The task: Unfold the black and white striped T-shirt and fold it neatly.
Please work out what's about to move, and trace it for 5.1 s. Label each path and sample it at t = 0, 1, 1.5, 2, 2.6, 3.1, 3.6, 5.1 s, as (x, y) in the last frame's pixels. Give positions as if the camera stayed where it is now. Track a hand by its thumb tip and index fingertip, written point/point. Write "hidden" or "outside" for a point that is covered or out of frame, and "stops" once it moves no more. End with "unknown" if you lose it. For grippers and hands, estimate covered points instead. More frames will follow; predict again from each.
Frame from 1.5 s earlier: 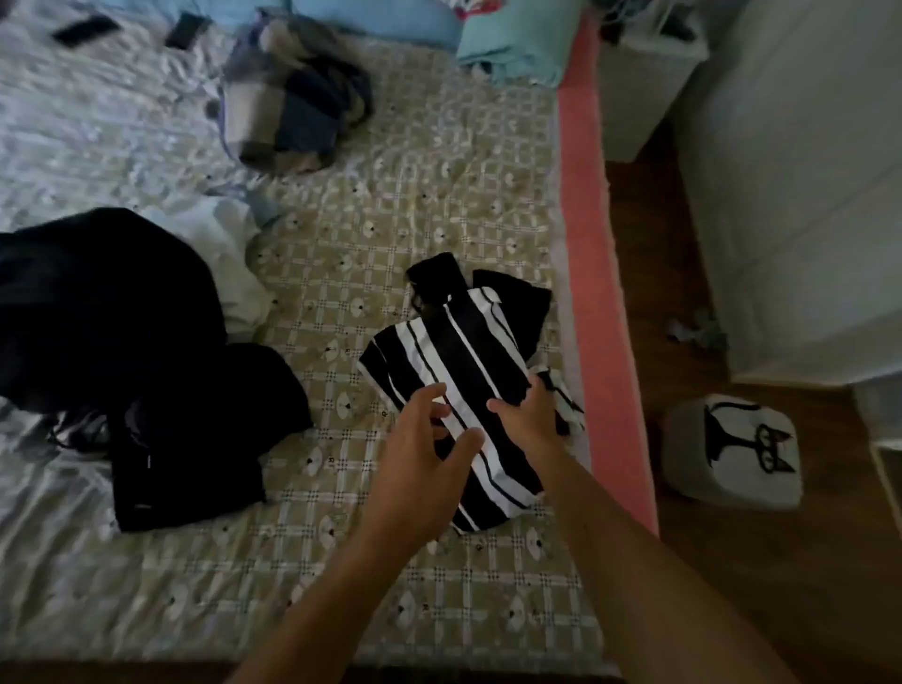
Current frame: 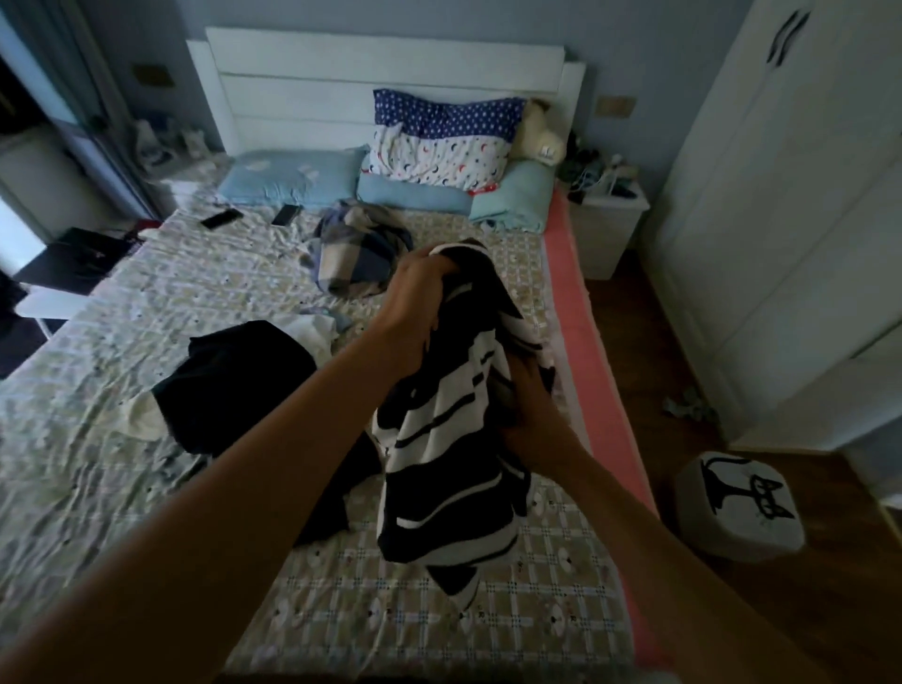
black and white striped T-shirt: (451, 423) (444, 301) (451, 262) (447, 254) (514, 333) (558, 334) (483, 334) (470, 307)
left hand: (459, 269)/(483, 264) (434, 181)/(422, 87) unknown
right hand: (474, 394)/(484, 339) (464, 37)/(456, 49) (509, 165)/(514, 109) outside outside (652, 176)/(676, 121) (609, 47)/(599, 28) (568, 185)/(569, 191)

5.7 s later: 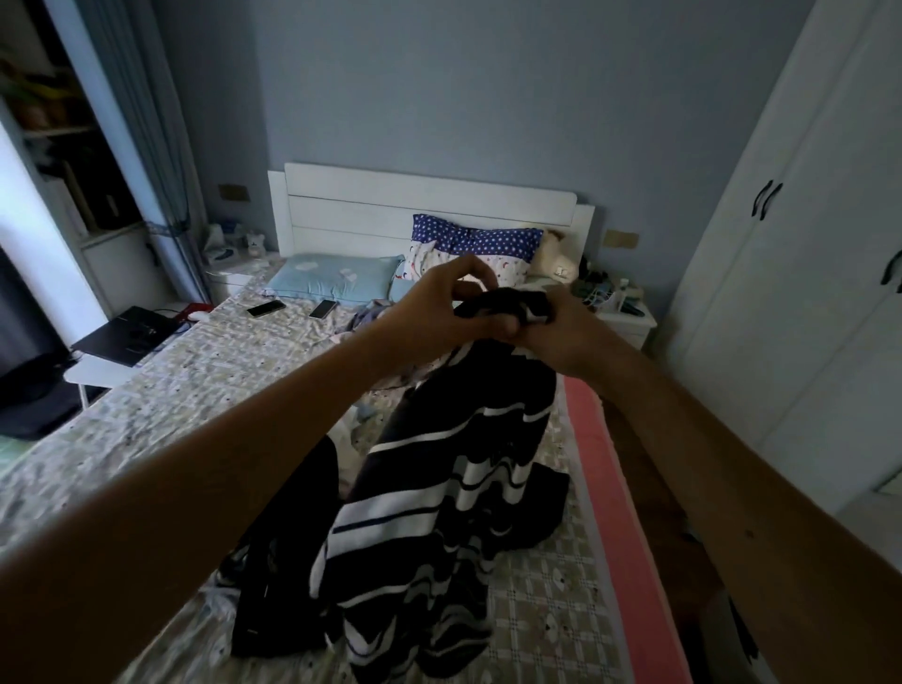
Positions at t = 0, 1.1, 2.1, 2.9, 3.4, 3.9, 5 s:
black and white striped T-shirt: (437, 479) (515, 424) (523, 496) (544, 500) (514, 587) (493, 624) (473, 648)
left hand: (510, 331)/(492, 302) (467, 266)/(435, 282) (414, 303)/(397, 307) (395, 309)/(377, 338) (429, 499)/(408, 520) (421, 502)/(413, 516) (566, 626)/(572, 602)
right hand: (496, 328)/(488, 317) (726, 293)/(745, 302) (707, 398)/(693, 378) (809, 420)/(791, 440) (621, 556)/(609, 563) (588, 543)/(594, 553) (614, 655)/(607, 645)

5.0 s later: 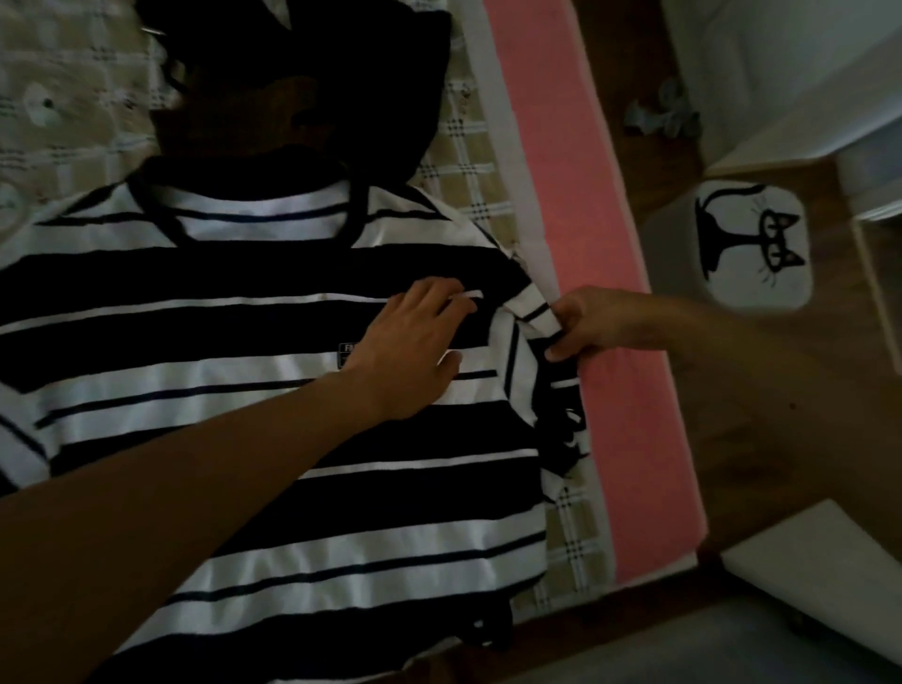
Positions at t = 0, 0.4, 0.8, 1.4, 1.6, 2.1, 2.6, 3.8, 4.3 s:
black and white striped T-shirt: (268, 451) (274, 442) (284, 450) (289, 467) (292, 478) (279, 484) (248, 496) (215, 490) (264, 481)
left hand: (458, 351)/(470, 301) (483, 350)/(477, 285) (499, 352)/(478, 285) (536, 421)/(498, 339) (526, 463)/(486, 389) (464, 514)/(462, 453) outside outside (81, 408)/(96, 351)
right hand: (549, 362)/(536, 349) (588, 338)/(582, 330) (673, 305)/(643, 313) (619, 353)/(633, 294) (478, 346)/(495, 245) (434, 392)/(454, 327) (165, 423)/(170, 332) (34, 496)/(44, 409) (138, 389)/(168, 391)

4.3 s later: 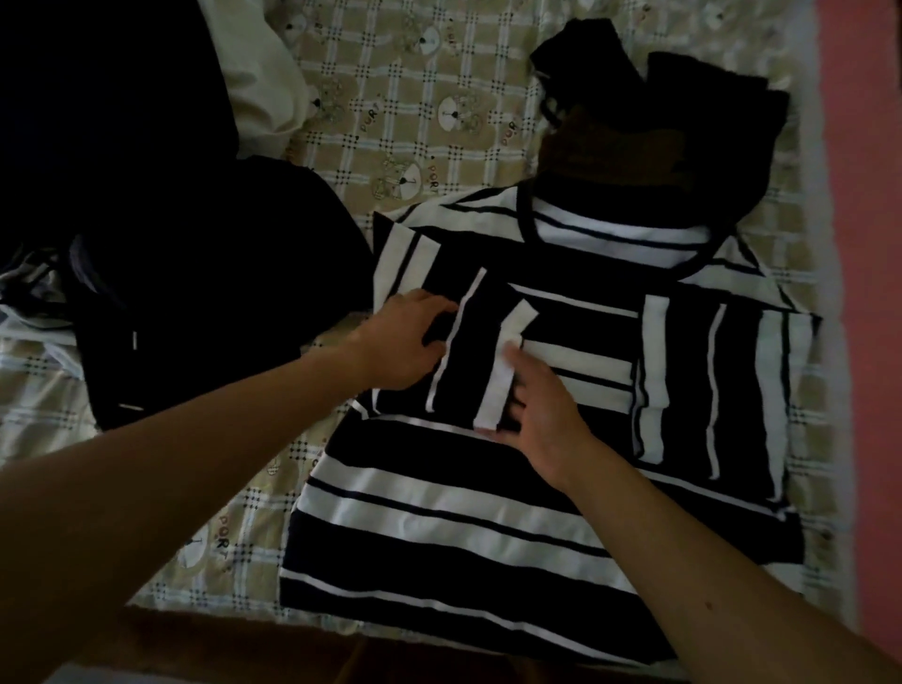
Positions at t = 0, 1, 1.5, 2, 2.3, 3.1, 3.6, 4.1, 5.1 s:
black and white striped T-shirt: (564, 451) (553, 446) (575, 345) (581, 401) (559, 404) (574, 445) (550, 425) (555, 423) (559, 425)
left hand: (443, 345)/(452, 306) (494, 289)/(477, 170) unknown
right hand: (500, 345)/(493, 352) (690, 345)/(734, 252) (803, 173)/(805, 147) (744, 400)/(759, 373) (720, 548)/(748, 519) (817, 594)/(789, 578) (748, 471)/(745, 480) (727, 416)/(715, 432) (714, 396)/(697, 386)

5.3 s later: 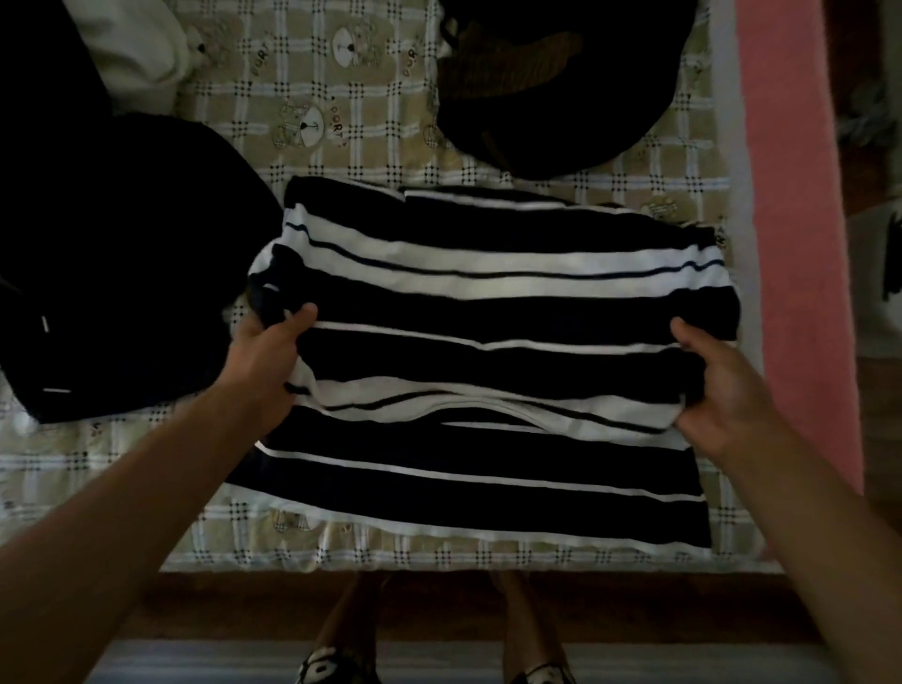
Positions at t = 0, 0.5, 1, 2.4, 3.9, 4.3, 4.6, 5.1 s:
black and white striped T-shirt: (486, 360) (478, 381) (466, 379) (489, 323) (347, 323) (381, 341) (396, 355) (716, 295)
left hand: (315, 305)/(307, 291) (302, 467)/(284, 414) (323, 226)/(330, 185) (500, 467)/(501, 398) (264, 358)/(222, 342) (287, 383)/(251, 372) (341, 394)/(313, 378) (603, 213)/(607, 198)
right hand: (663, 326)/(646, 312) (631, 494)/(651, 437) (674, 286)/(715, 247) (685, 376)/(700, 339) (413, 334)/(453, 302) (467, 388)/(478, 367) (476, 431)/(485, 393) (829, 275)/(824, 188)

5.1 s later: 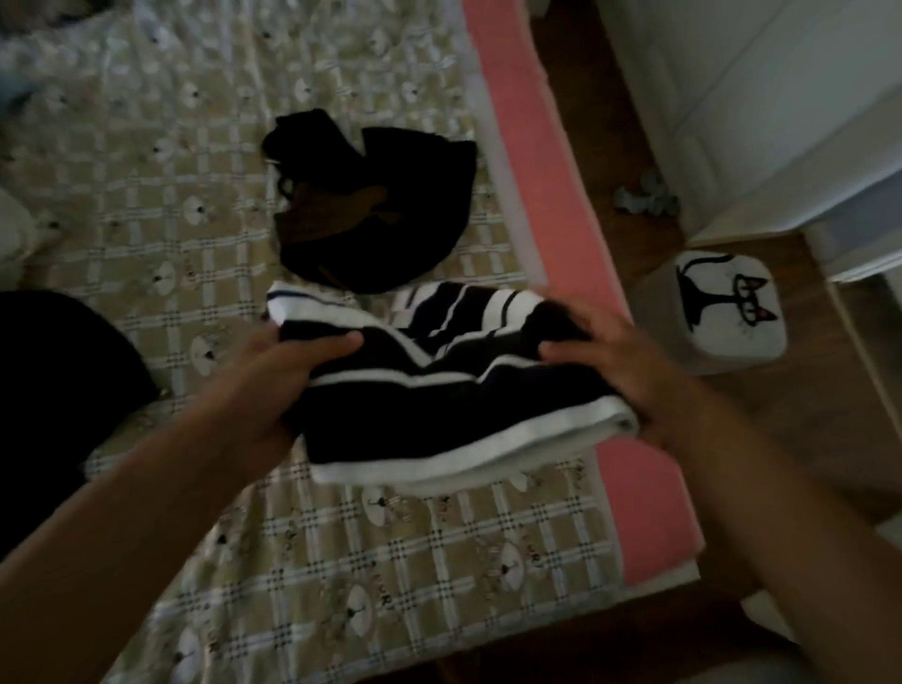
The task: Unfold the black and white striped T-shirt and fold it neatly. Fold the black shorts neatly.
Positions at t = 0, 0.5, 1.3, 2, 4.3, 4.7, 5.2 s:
black and white striped T-shirt: (451, 388) (598, 455) (539, 410) stops
black shorts: (371, 202) (371, 202) (371, 202) (384, 248) hidden hidden hidden
left hand: (360, 341)/(369, 327) (522, 499)/(474, 455) (492, 378)/(478, 325) (416, 267)/(392, 258) unknown
right hand: (536, 356)/(524, 295) (671, 499)/(660, 444) (532, 389)/(553, 347) (351, 340)/(396, 244) unknown

